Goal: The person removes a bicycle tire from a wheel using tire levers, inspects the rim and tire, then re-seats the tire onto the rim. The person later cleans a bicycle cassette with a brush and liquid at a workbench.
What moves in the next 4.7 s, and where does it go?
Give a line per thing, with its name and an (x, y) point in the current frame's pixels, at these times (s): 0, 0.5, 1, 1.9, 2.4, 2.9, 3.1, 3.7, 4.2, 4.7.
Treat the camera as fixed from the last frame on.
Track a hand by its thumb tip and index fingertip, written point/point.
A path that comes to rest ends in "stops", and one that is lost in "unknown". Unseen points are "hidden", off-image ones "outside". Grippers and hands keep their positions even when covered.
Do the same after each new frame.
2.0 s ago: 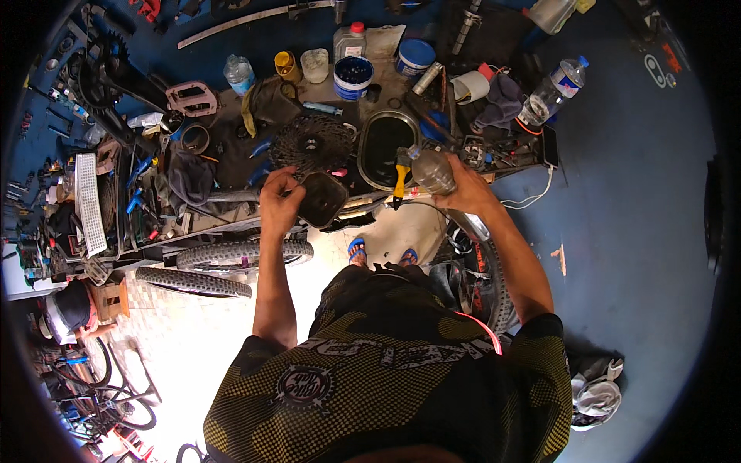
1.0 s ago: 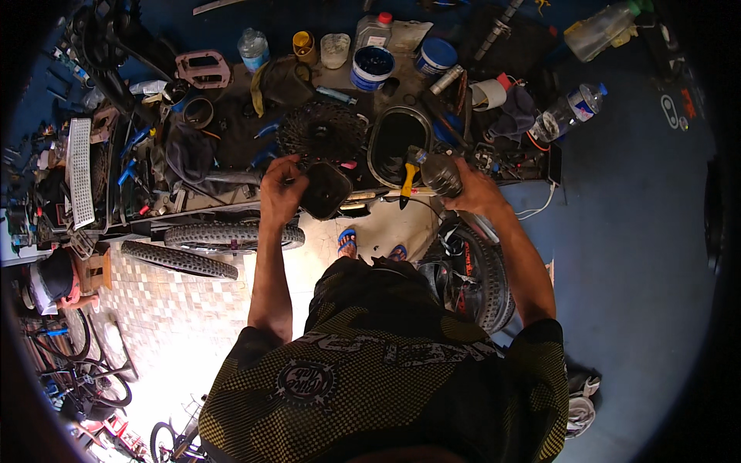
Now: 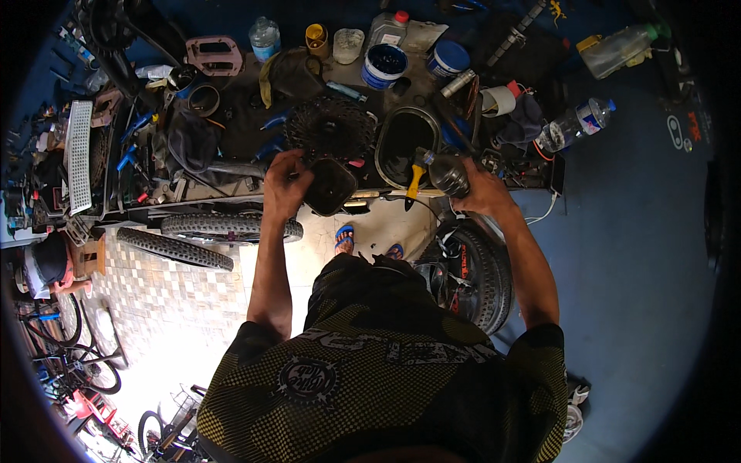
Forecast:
right hand: (458, 207)/(463, 160) (461, 204)/(467, 158) (462, 202)/(466, 155) (466, 200)/(469, 154) stops

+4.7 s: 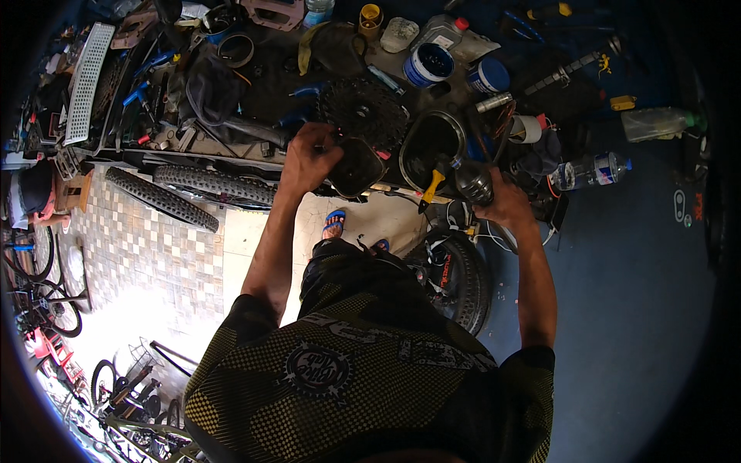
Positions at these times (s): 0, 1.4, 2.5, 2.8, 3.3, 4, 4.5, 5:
small dark square container: (355, 167) (511, 214) (430, 220) (428, 223) (430, 225) hidden hidden hidden
small clear plastic bottle: (472, 182) (467, 240) (417, 229) hidden hidden hidden hidden hidden
black bicycle cassette: (364, 112) (364, 112) (364, 112) (364, 112) (364, 112) (364, 112) (385, 103) (413, 114)
yellow-handled brush: (435, 183) (435, 183) (435, 183) (435, 183) (435, 183) (435, 183) (446, 165) (477, 145)
left hand: (335, 151)/(329, 149) (489, 184)/(481, 182) (381, 259)/(377, 257) (371, 255)/(366, 253) (417, 274)/(411, 266) (314, 120)/(299, 123) (352, 92)/(349, 81) (388, 121)/(384, 85)
right hand: (480, 213)/(493, 170) (451, 255)/(487, 219) (412, 226)/(428, 225) (415, 219)/(427, 221) (421, 241)/(424, 244) (433, 214)/(433, 195) (437, 177)/(441, 158) (468, 139)/(468, 135)

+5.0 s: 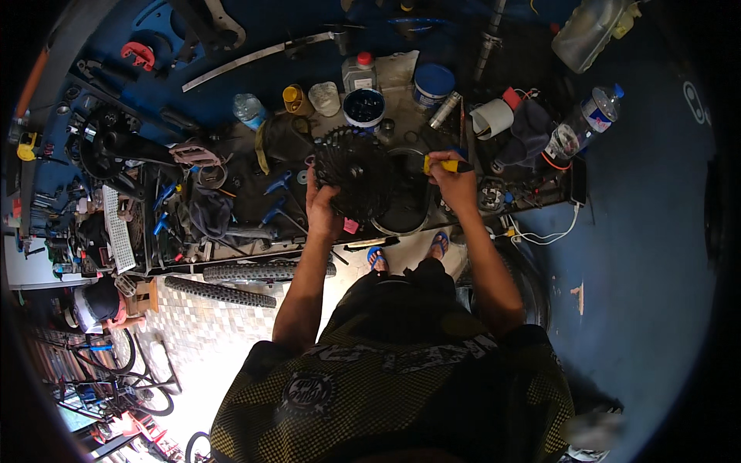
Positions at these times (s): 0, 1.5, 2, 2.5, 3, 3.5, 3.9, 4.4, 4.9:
black bicycle cassette: (353, 174) (357, 164) (364, 179) (382, 182) (386, 189) (388, 193) (392, 193) (398, 199) (399, 199)
yellow-handled brush: (440, 166) (450, 159) (413, 164) (415, 161) (407, 162) (405, 165) (409, 172) (419, 152) (429, 138)
left hand: (336, 190)/(325, 157) (343, 181)/(334, 147) (348, 193)/(343, 161) (363, 193)/(360, 164) (370, 191)/(372, 166) (369, 190)/(373, 176) (367, 169)/(377, 173) (371, 157)/(371, 170) (369, 158)/(377, 166)
right hand: (428, 164)/(429, 159) (436, 159)/(434, 153) (418, 170)/(418, 155) (399, 166)/(404, 154) (400, 162)/(403, 155) (400, 168)/(401, 159) (394, 174)/(397, 163) (400, 161)/(404, 148) (408, 147)/(411, 138)

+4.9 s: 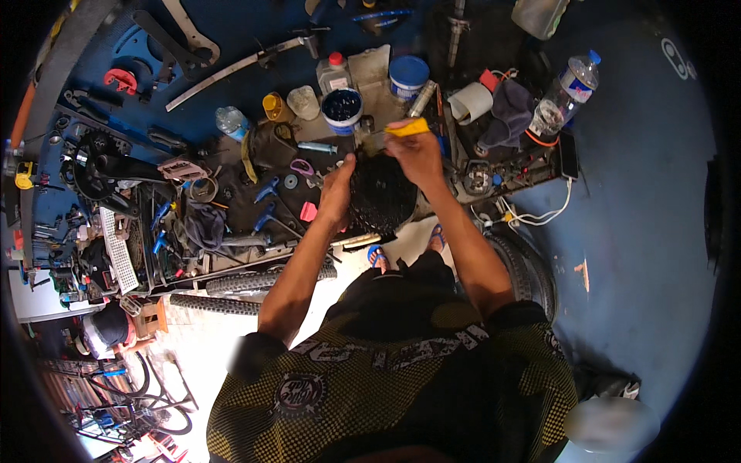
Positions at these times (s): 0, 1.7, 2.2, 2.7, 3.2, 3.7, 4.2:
black bicycle cassette: (382, 193) (363, 186) (377, 179) (378, 177) (369, 169) (362, 164) (352, 163)
yellow-handled brush: (404, 130) (382, 170) (399, 169) (384, 178) (409, 191) (400, 203) (404, 207)
left hand: (347, 156)/(358, 164) (318, 167)/(344, 167) (341, 159)/(361, 174) (337, 159)/(352, 165) (334, 164)/(349, 160) (328, 175)/(346, 160) (324, 175)/(329, 150)
right hand: (385, 141)/(387, 132) (368, 181)/(368, 169) (379, 171)/(384, 161) (367, 187)/(369, 178) (387, 199)/(389, 186) (378, 211)/(382, 198) (385, 217)/(388, 205)

